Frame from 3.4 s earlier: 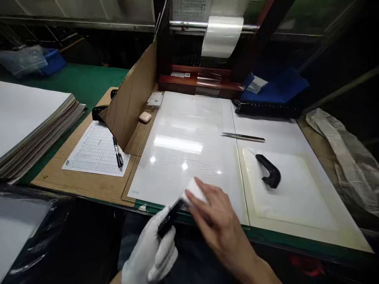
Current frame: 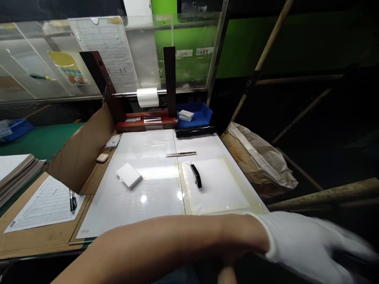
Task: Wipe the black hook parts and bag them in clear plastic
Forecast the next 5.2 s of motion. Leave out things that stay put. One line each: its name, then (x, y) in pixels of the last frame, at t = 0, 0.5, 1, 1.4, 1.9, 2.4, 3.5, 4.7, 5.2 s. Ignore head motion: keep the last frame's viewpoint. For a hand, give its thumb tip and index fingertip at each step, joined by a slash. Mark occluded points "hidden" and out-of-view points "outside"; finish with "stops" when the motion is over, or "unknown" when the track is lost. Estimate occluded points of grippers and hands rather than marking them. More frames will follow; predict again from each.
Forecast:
black hook part: hidden hidden (138, 196) (104, 223) (143, 184) (146, 186) stops
black hook part: (197, 176) (197, 176) (197, 176) (197, 176) (197, 176) (197, 176) (197, 176) (88, 232) hidden
white sponge block: (129, 175) (129, 175) (129, 175) (129, 175) (129, 175) (129, 175) (129, 175) (112, 180) (133, 240)
clear plastic bag film: (153, 122) (153, 122) (153, 122) (153, 126) (145, 176) (141, 183) (149, 180) stops

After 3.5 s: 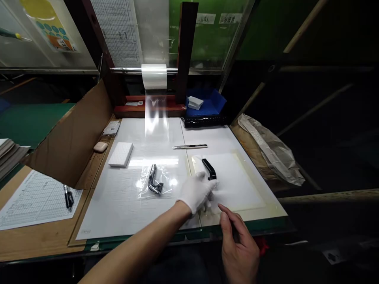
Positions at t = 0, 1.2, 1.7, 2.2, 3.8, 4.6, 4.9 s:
black hook part: (210, 169) (87, 237) hidden hidden (123, 268) (137, 240) (140, 240)
white sponge block: (121, 154) (111, 174) (140, 246) (142, 236) (127, 244) (159, 218) (163, 217)
left hand: (217, 180)/(209, 174) (88, 233)/(91, 219) (146, 224)/(151, 225) unknown
right hand: (222, 214)/(218, 206) (105, 181)/(105, 170) (143, 255)/(144, 220) (133, 268)/(126, 240) (136, 248)/(123, 234) (147, 242)/(136, 223) (150, 240)/(140, 221)

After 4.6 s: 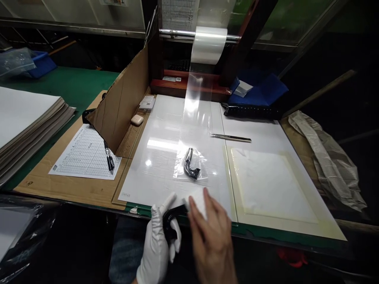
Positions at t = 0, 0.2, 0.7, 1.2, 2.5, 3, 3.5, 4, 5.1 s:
black hook part: (172, 217) (174, 217) (179, 229) (185, 239) (170, 227) (182, 221) (183, 200) hidden (168, 204)
white sponge block: (197, 203) (200, 203) (207, 233) (188, 224) (188, 209) (214, 226) (172, 219) (163, 213) (160, 140)
left hand: (155, 204)/(173, 197) (159, 206)/(173, 198) (169, 210)/(181, 206) (172, 207)/(180, 200) (179, 214)/(187, 229) (184, 227)/(188, 219) (184, 218)/(183, 213) (175, 215)/(179, 205) (187, 193)/(192, 207)
right hand: (188, 223)/(180, 203) (190, 222)/(183, 202) (205, 219)/(190, 209) (199, 227)/(185, 210) (200, 216)/(186, 199) (230, 209)/(207, 194) (181, 237)/(166, 224) (174, 223)/(160, 208) (238, 248)/(233, 242)

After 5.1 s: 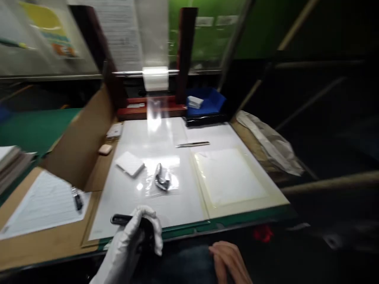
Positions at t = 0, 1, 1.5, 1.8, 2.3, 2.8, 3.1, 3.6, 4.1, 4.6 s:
black hook part: (136, 224) (269, 222) (347, 221) (210, 239) (166, 164) stops
metal utility knife: (193, 144) (193, 144) (193, 144) (193, 144) (193, 145) (192, 145) (192, 145) (175, 130) (178, 132) (169, 135)

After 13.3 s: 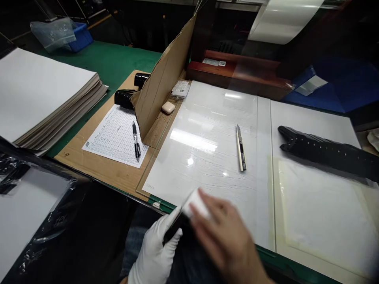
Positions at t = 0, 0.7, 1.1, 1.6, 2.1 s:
white sponge block: (197, 205) (205, 203) (207, 201) (178, 222) (195, 216)
right hand: (171, 256)/(169, 232) (199, 223)/(189, 206) (203, 213)/(194, 198) (192, 224)/(178, 209) (200, 223)/(193, 201)

